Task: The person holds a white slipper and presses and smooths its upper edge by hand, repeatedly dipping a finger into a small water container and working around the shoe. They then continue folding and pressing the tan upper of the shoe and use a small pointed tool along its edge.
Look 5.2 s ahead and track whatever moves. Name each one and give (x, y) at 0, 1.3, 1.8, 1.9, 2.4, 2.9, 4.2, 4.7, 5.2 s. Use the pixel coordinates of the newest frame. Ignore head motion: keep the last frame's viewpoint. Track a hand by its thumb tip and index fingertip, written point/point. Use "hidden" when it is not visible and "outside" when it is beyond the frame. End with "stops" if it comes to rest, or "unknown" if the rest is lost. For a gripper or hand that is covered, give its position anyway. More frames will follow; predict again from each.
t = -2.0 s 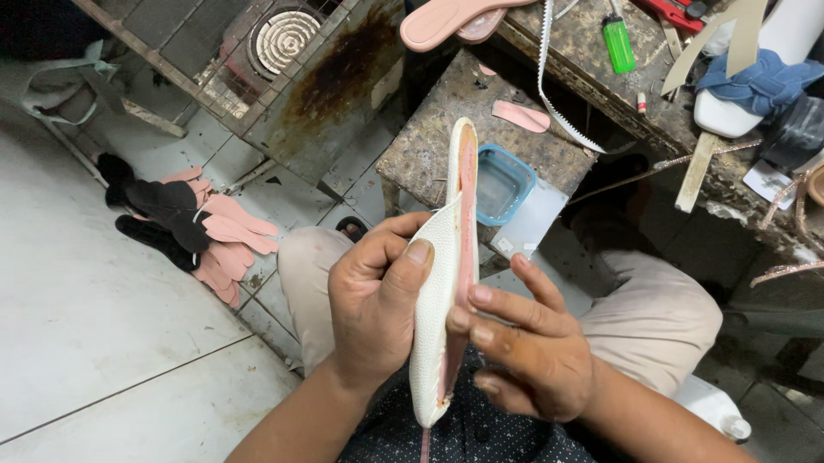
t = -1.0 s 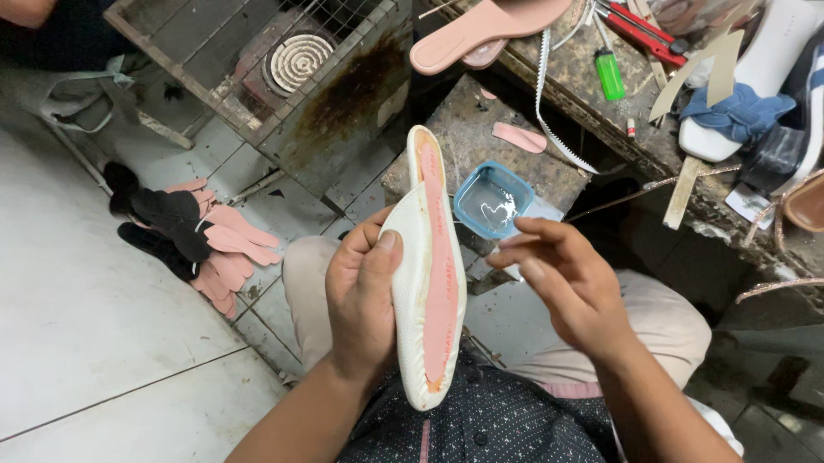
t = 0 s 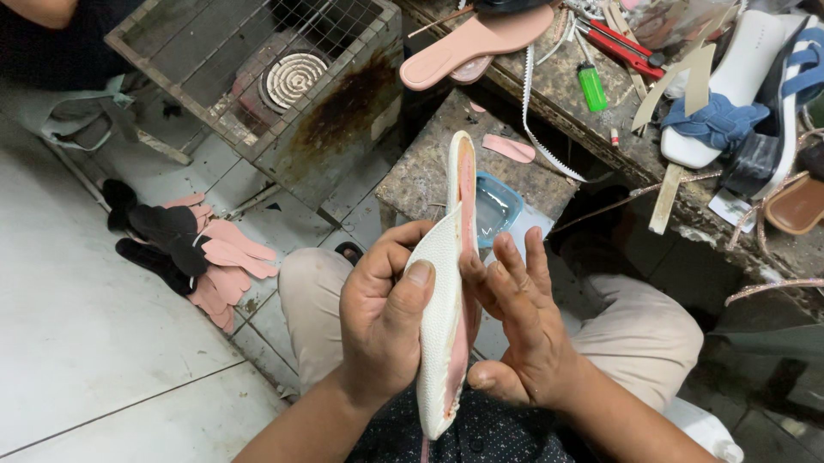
white slipper with pink underside: (447, 286) (444, 285) (437, 285) (437, 285) (431, 282) (434, 289) (403, 280) (428, 264) (435, 275)
left hand: (419, 271)/(432, 283) (420, 254)/(435, 267) (414, 247)/(433, 235) (412, 243)/(432, 234) (397, 237)/(420, 244) (411, 261)/(423, 244) (375, 246)/(391, 244) (396, 237)/(407, 222) (413, 240)/(421, 225)
right hand: (471, 372)/(494, 260) (508, 369)/(497, 269) (491, 393)/(481, 299) (490, 394)/(478, 302) (445, 389)/(468, 328) (481, 408)/(484, 315) (480, 258)/(488, 225) (469, 419)/(474, 299) (478, 382)/(482, 272)

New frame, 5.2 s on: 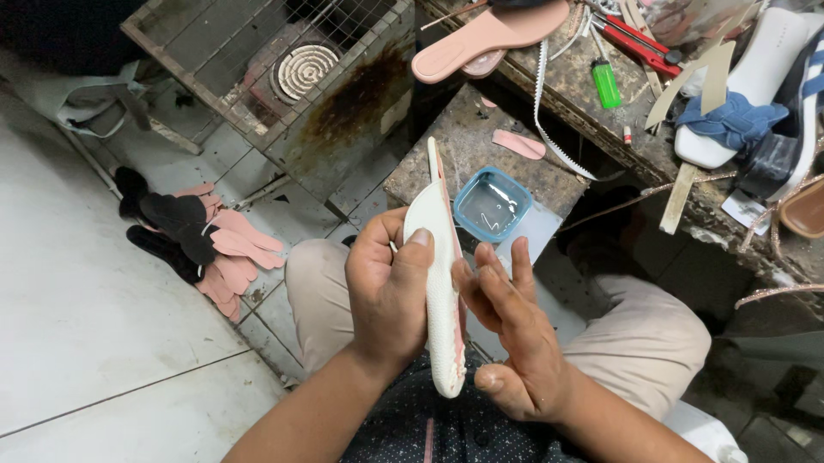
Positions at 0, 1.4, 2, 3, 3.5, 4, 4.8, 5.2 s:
white slipper with pink underside: (442, 269) (444, 284) (437, 284) (440, 288) (442, 291) (440, 289) (439, 297) (436, 297)
left hand: (421, 233)/(429, 219) (426, 273)/(428, 268) (417, 262)/(421, 260) (419, 266)/(421, 265) (423, 270)/(424, 268) (418, 262)/(420, 260) stops
right hand: (481, 376)/(489, 266) (531, 385)/(508, 269) (526, 445)/(501, 322) (518, 407)/(499, 299) (530, 370)/(512, 286) (522, 367)/(496, 290) (526, 379)/(498, 294) (528, 388)/(497, 311)

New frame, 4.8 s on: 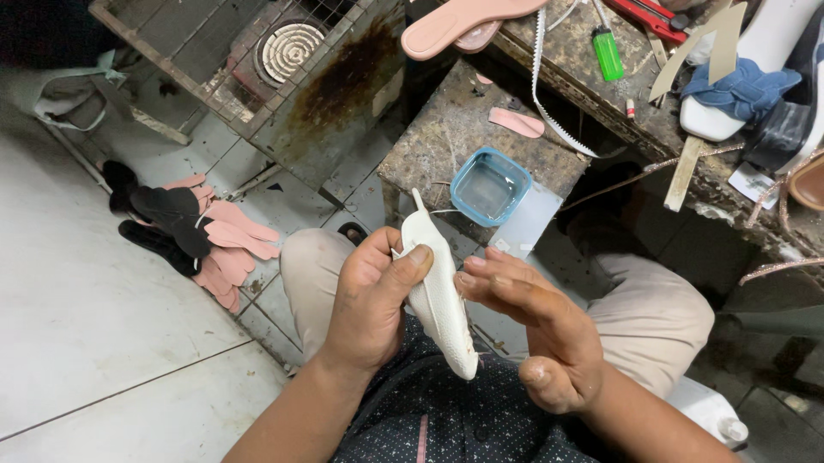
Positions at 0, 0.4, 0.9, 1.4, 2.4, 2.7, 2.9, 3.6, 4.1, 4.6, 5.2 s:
white slipper with pink underside: (438, 284) (435, 284) (438, 291) (436, 289) (438, 294) (438, 295) (438, 297) (442, 301) (439, 300) (432, 292) (433, 287)
left hand: (416, 251)/(419, 252) (416, 248)/(419, 250) (422, 253)/(421, 255) (418, 246)/(418, 251) (420, 247)/(424, 258) (417, 247)/(422, 259) (418, 249)/(424, 262) (426, 252)/(433, 268) (424, 252)/(431, 268) (412, 245)/(412, 257) (416, 257)/(413, 256)
right hand: (530, 366)/(499, 281) (532, 376)/(498, 298) (520, 350)/(503, 278) (522, 374)/(501, 301) (501, 371)/(497, 291) (500, 369)/(496, 295) (499, 367)/(494, 297) (496, 341)/(500, 285) (492, 349)/(497, 293) (512, 367)/(503, 327) (512, 364)/(502, 319)

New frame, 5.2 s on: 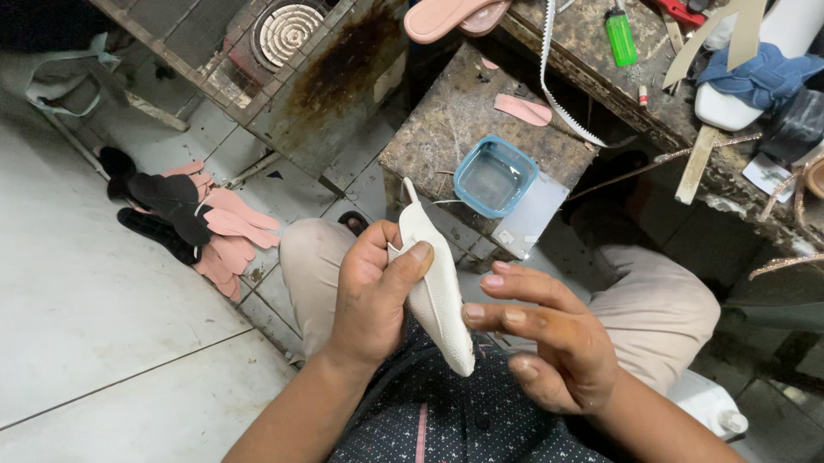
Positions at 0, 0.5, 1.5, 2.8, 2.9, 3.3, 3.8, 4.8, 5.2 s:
white slipper with pink underside: (435, 280) (457, 245) (409, 234) (437, 281) (439, 282) (436, 279) (434, 276) (437, 278) (433, 287)
left hand: (419, 250)/(415, 248) (404, 242)/(418, 231) (376, 263)/(388, 247) (400, 345)/(436, 306) (404, 345)/(438, 304) (405, 342)/(435, 302) (406, 335)/(436, 303) (406, 334)/(433, 305) (404, 330)/(430, 309)
right hand: (516, 361)/(507, 315) (488, 317)/(567, 207) (472, 224)/(498, 167) (556, 346)/(556, 236) (546, 345)/(550, 236) (522, 352)/(539, 246) (523, 356)/(533, 265) (527, 318)/(544, 251) (511, 310)/(527, 251)

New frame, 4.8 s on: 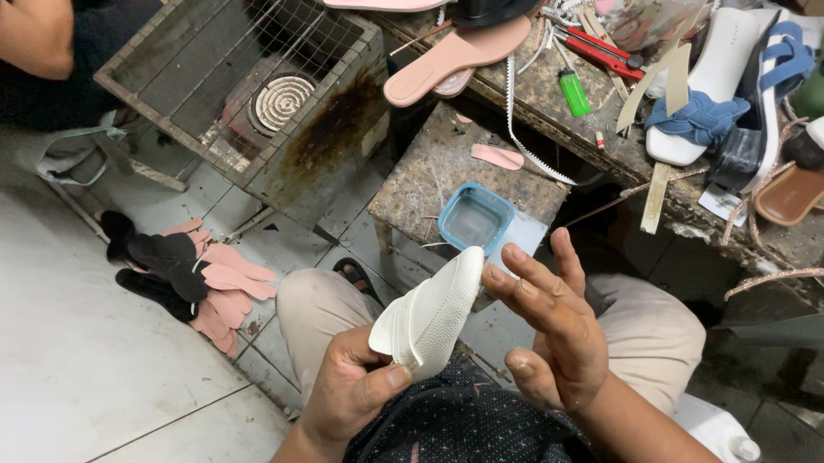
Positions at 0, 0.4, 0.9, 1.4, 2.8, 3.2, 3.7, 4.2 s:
white slipper with pink underside: (427, 318) (424, 327) (418, 338) (417, 338) (403, 336) (411, 332) stops
left hand: (400, 376)/(425, 345) (398, 372)/(423, 350) (391, 361)/(413, 346) (390, 361)/(411, 350) (359, 331)/(408, 307) (377, 354)/(412, 325) (384, 369)/(416, 333) (380, 366)/(412, 328)
right hand: (511, 351)/(519, 286) (497, 344)/(504, 287) (498, 327)/(512, 272) (483, 342)/(488, 283) (461, 342)/(483, 241) (519, 342)/(524, 254) (491, 339)/(504, 256) (516, 340)/(515, 268)

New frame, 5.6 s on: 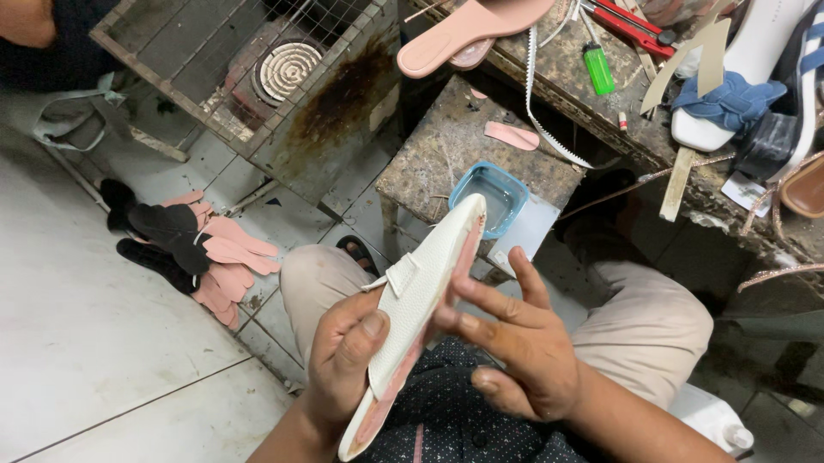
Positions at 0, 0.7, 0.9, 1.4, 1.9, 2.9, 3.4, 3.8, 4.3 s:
white slipper with pink underside: (415, 318) (413, 316) (413, 319) (421, 308) (424, 300) (372, 277) (418, 287) (428, 282) (449, 244)
left hand: (371, 323)/(423, 299) (377, 312)/(424, 287) (377, 303)/(431, 280) (387, 276)/(434, 258) (396, 278)/(438, 255) (308, 261)/(367, 237) (347, 277)/(416, 245) (357, 255)/(430, 233) (365, 207)/(457, 187)
right hand: (479, 372)/(460, 311) (472, 383)/(454, 319) (498, 327)/(501, 254) (488, 324)/(486, 250) (474, 343)/(473, 270) (494, 252)/(500, 214) (495, 242)/(509, 180) (503, 246)/(510, 184) (459, 336)/(452, 291)

